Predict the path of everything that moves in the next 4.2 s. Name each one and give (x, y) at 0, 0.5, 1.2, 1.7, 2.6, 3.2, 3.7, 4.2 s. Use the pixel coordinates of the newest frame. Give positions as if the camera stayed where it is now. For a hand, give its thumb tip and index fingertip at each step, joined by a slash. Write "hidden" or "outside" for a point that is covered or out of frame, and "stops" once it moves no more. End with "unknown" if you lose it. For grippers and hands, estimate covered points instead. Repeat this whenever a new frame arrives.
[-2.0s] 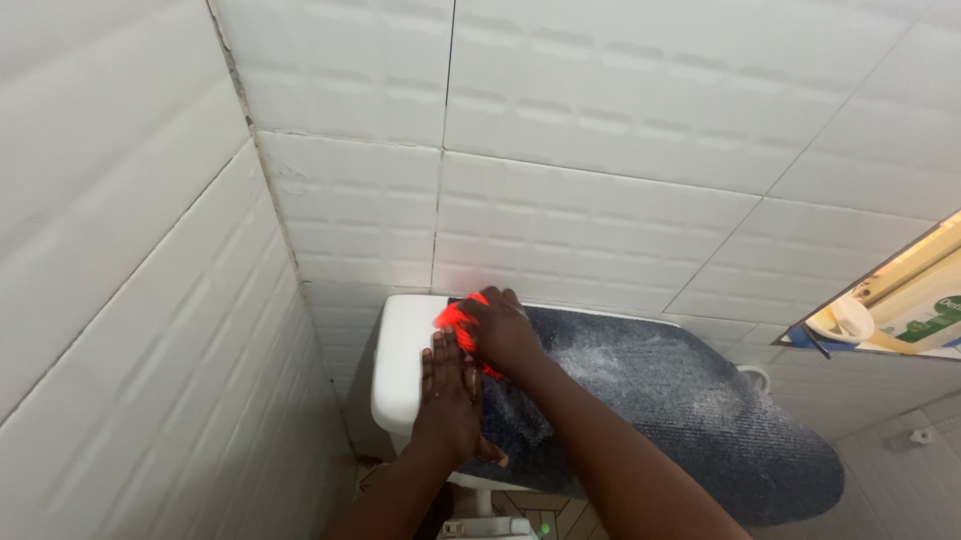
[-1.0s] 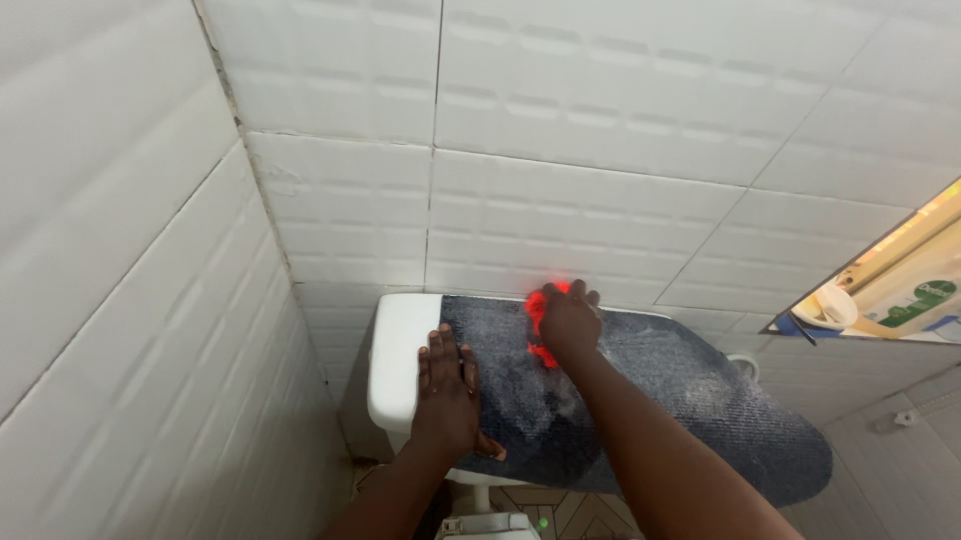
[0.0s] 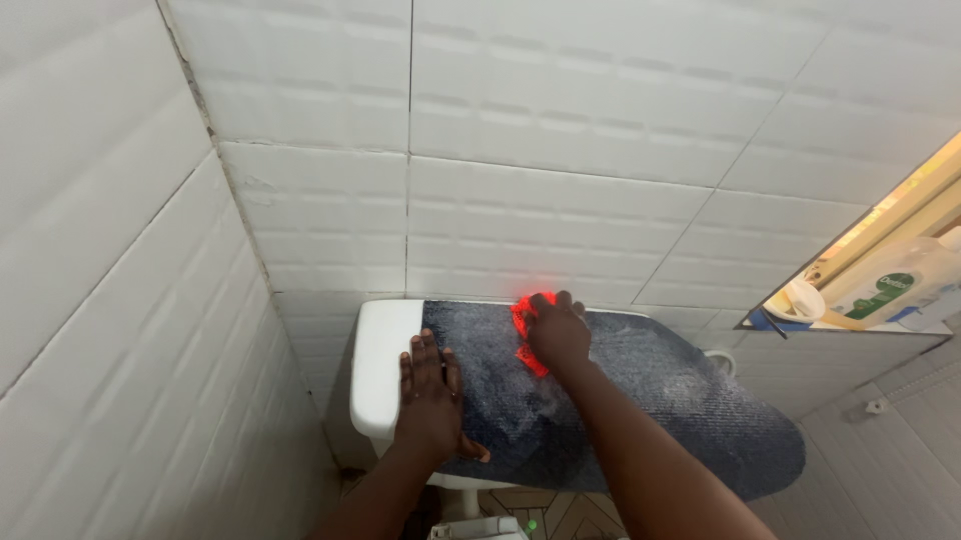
bright orange mesh scrubbing cloth: (533, 330) (530, 378) (514, 345) (491, 374) (494, 372) (503, 339) (494, 400) (454, 322)
left hand: (487, 463)/(443, 348) (486, 459)/(442, 347) (485, 462)/(442, 346) (483, 459)/(443, 349) (500, 413)/(450, 331) (510, 357)/(518, 319) (495, 440)/(512, 400) (448, 340)/(459, 309)
right hand: (526, 318)/(534, 307) (521, 384)/(529, 363) (510, 332)/(520, 308) (504, 338)/(519, 303) (534, 420)/(538, 366) (537, 426)/(542, 363) (538, 423)/(545, 365) (543, 420)/(547, 368)

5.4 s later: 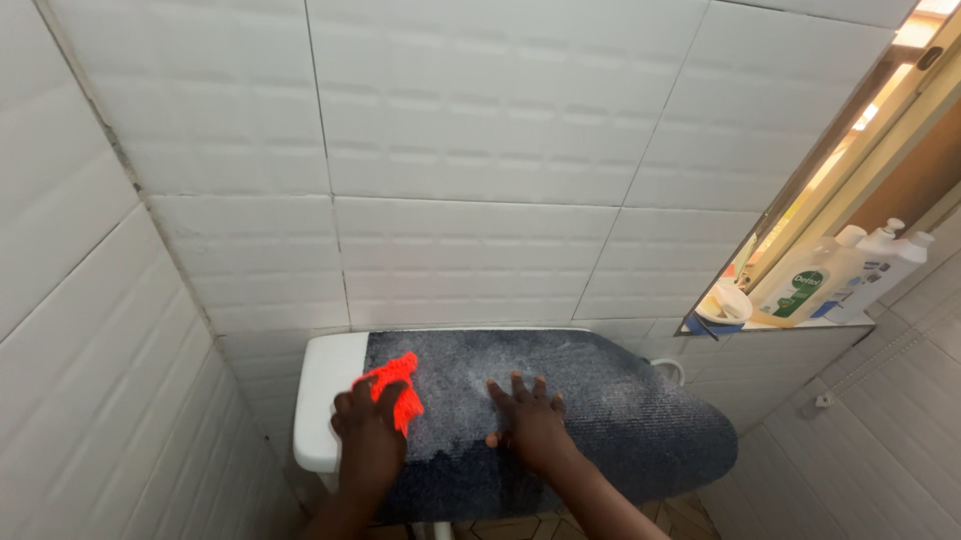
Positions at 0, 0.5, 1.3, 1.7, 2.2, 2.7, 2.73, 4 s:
bright orange mesh scrubbing cloth: (393, 390) (385, 369) (491, 341) (390, 337) (448, 406) (406, 370) (409, 375) (408, 382)
left hand: (392, 424)/(400, 388) (379, 378)/(385, 346) (488, 355)/(507, 343) (382, 348)/(392, 331) (440, 431)/(455, 397) (396, 390)/(402, 355) (402, 396)/(408, 361) (393, 386)/(402, 352)

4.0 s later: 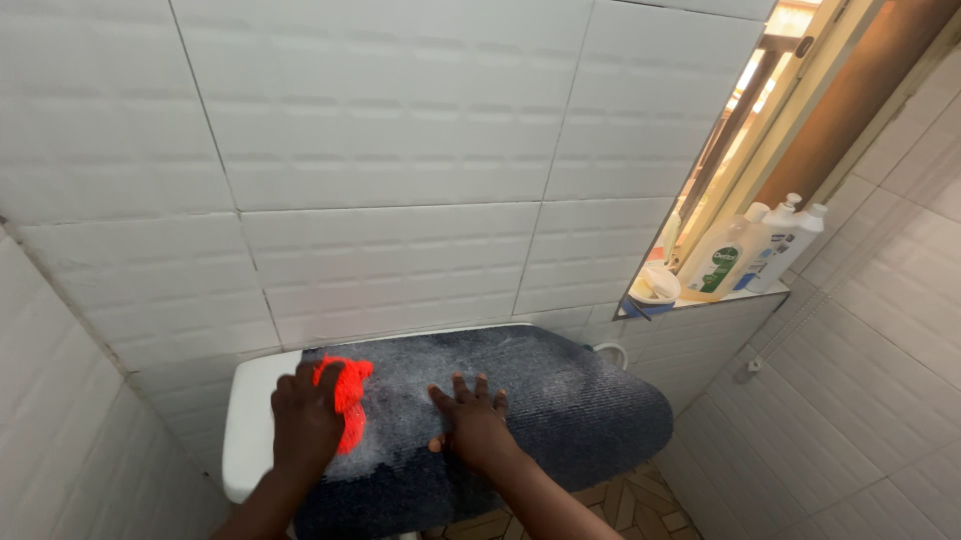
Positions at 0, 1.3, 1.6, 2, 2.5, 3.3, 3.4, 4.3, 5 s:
bright orange mesh scrubbing cloth: (345, 396) (403, 421) (363, 427) (368, 429) (302, 436) (312, 420) (317, 414) (309, 381) (339, 355)
left hand: (330, 402)/(336, 366) (403, 462)/(411, 418) (357, 468)/(358, 421) (372, 473)/(372, 419) (310, 465)/(296, 420) (306, 439)/(297, 398) (313, 436)/(304, 396) (299, 385)/(281, 359) (335, 369)/(334, 340)

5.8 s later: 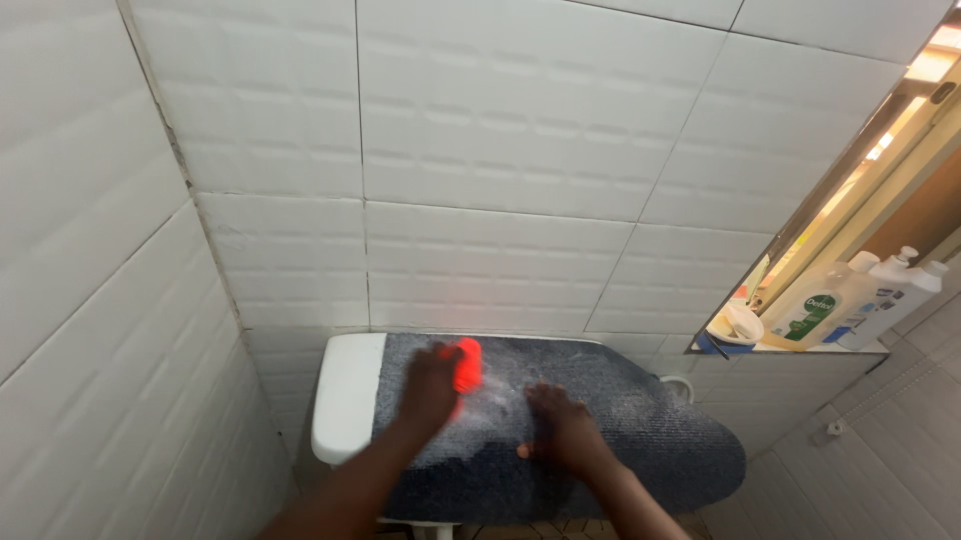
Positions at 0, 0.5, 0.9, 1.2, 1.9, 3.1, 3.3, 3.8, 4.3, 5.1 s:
bright orange mesh scrubbing cloth: (463, 369) (488, 345) (521, 337) (547, 350) (516, 339) (541, 352) (529, 357) (514, 408) (507, 410) (456, 397)
left hand: (451, 375)/(461, 351) (494, 358)/(494, 337) (515, 338)/(514, 330) (551, 351)/(553, 335) (503, 343)/(506, 331) (530, 354)/(539, 333) (519, 362)/(528, 340) (497, 427)/(511, 399) (508, 438)/(518, 408) (444, 421)/(454, 386)
right hand: (518, 455)/(527, 387) (551, 454)/(573, 382) stops

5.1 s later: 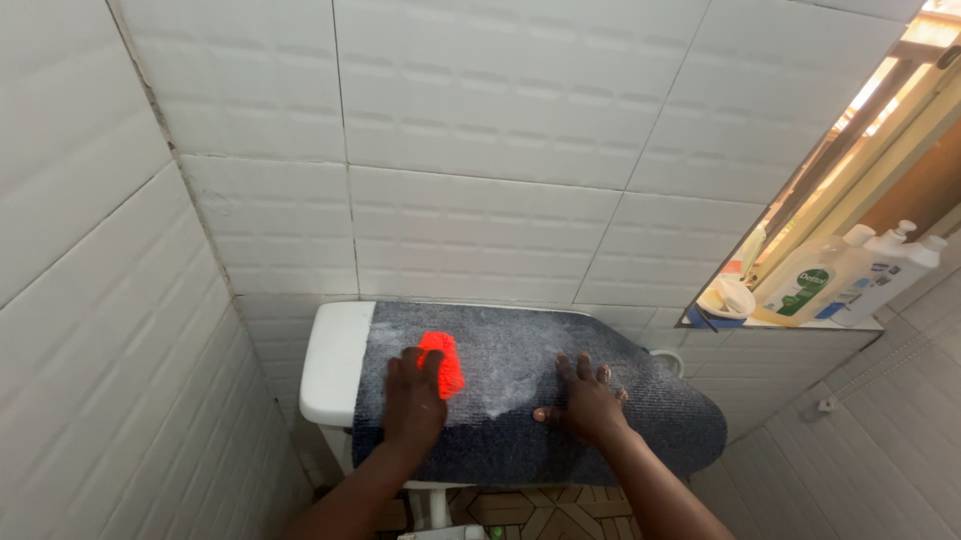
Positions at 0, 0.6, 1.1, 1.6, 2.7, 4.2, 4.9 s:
bright orange mesh scrubbing cloth: (440, 366) (389, 351) (501, 366) (424, 356) (489, 374) (472, 398) (455, 395)
left hand: (428, 389)/(438, 355) (377, 355)/(382, 323) (492, 392)/(508, 363) (411, 359)/(411, 325) (430, 434)/(443, 347) (430, 434)/(444, 345) (432, 433)/(440, 338)
right hand: (533, 419)/(560, 353) (526, 418)/(559, 352) (531, 420)/(560, 354) (532, 423)/(561, 356) (539, 415)/(556, 365) (469, 440)/(456, 395) (450, 423)/(443, 372)

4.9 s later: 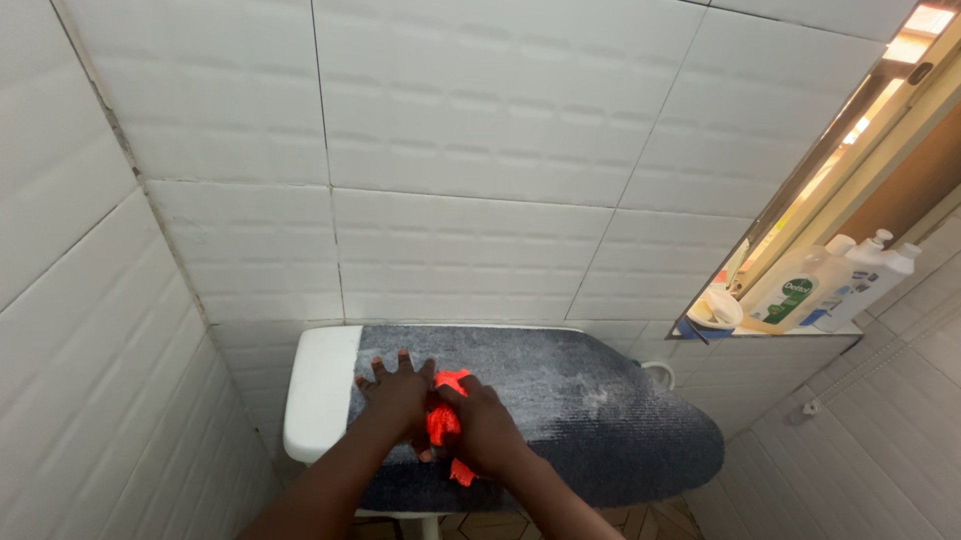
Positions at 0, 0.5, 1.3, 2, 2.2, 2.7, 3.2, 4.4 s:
bright orange mesh scrubbing cloth: (447, 417) (578, 359) (580, 351) (530, 344) (571, 348) (522, 361) (556, 397) (524, 407)
right hand: (444, 447)/(435, 394) (575, 350)/(591, 332) (587, 336)/(588, 330) (520, 343)/(517, 323) (576, 336)/(574, 321) (515, 379)/(516, 343) (556, 404)/(557, 376) (496, 430)/(512, 399)

